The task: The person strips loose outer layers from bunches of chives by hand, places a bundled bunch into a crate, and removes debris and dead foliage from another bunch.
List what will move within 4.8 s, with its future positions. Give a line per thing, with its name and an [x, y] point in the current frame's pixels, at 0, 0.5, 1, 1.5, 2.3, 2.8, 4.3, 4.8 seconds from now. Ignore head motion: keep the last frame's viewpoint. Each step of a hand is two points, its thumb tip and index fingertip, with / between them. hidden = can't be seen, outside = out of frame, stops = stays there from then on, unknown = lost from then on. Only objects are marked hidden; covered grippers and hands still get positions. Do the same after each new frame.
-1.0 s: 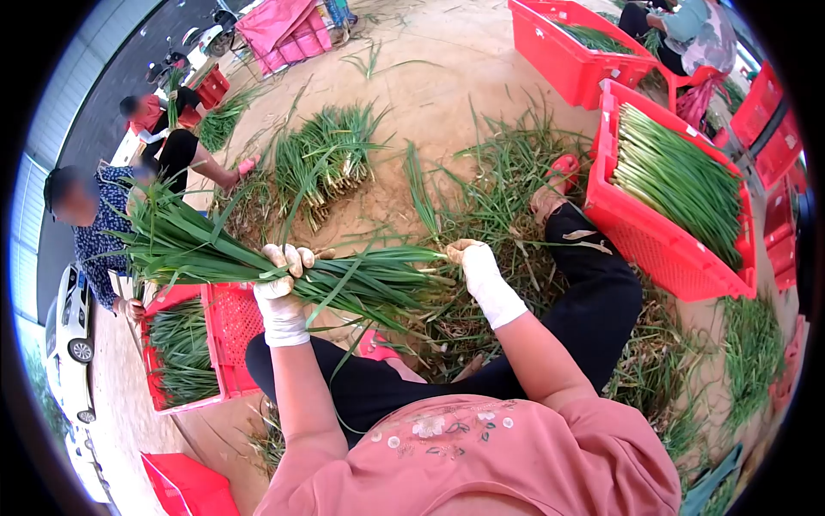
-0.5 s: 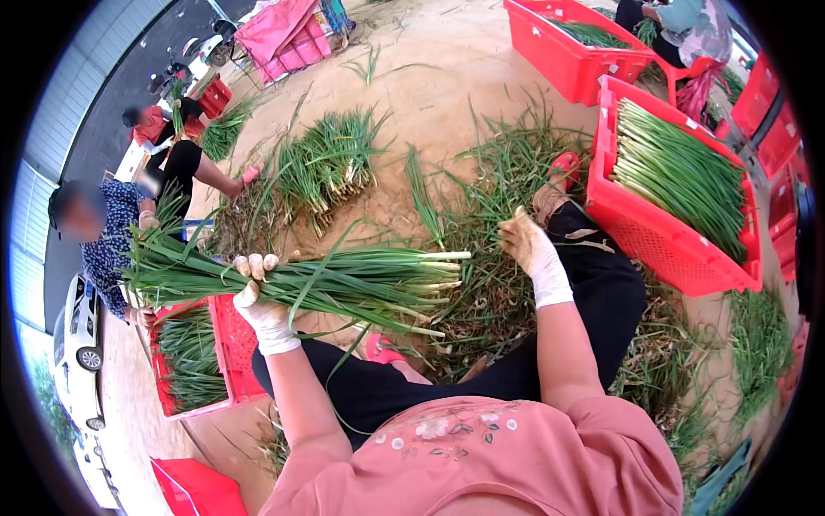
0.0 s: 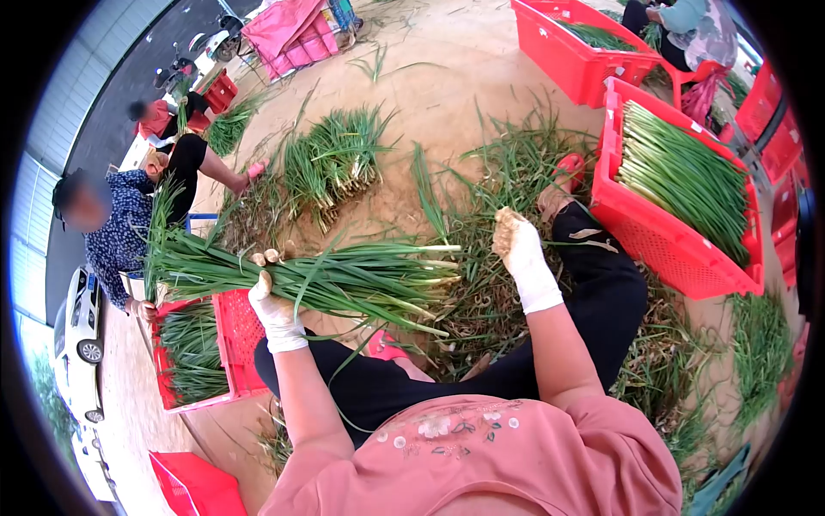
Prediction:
bunch of green chives with pale stems: [307, 277] [306, 274] [322, 267] [337, 266] [322, 270] [320, 270] [315, 274] [332, 270]
left hand: [263, 279]/[260, 264] [255, 278]/[254, 266] [286, 268]/[281, 252] [337, 269]/[329, 252] [263, 274]/[263, 263] [257, 276]/[260, 265] [241, 280]/[247, 268] [267, 264]/[275, 257]
right hand: [505, 208]/[500, 220] [435, 255]/[439, 247] [431, 251]/[427, 244] [434, 255]/[431, 252] [468, 235]/[465, 229] [480, 216]/[476, 222] [449, 258]/[433, 244] [446, 253]/[443, 242]

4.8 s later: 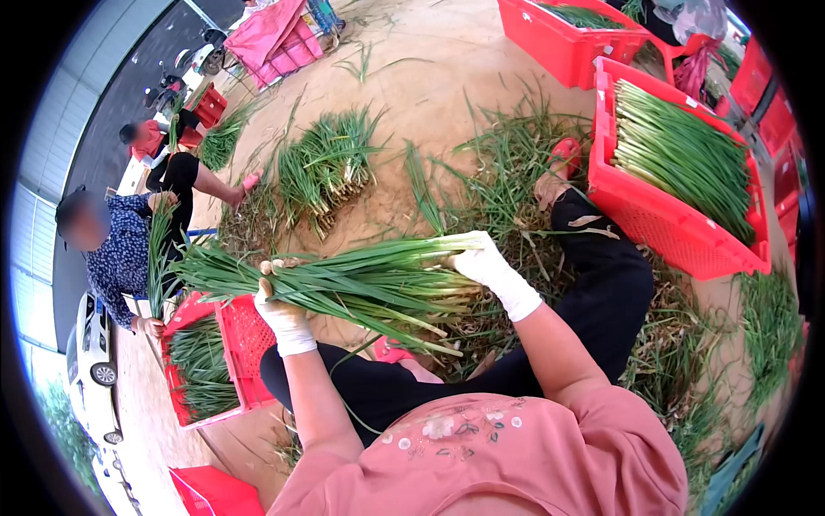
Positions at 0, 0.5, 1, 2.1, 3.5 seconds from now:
left hand: [260, 281]/[267, 273] [239, 296]/[248, 285] [261, 282]/[270, 277] [251, 290]/[250, 279] [282, 289]/[278, 277]
right hand: [441, 253]/[437, 242] [584, 202]/[577, 203] [436, 266]/[423, 252] [445, 245]/[437, 232] [456, 249]/[462, 231]

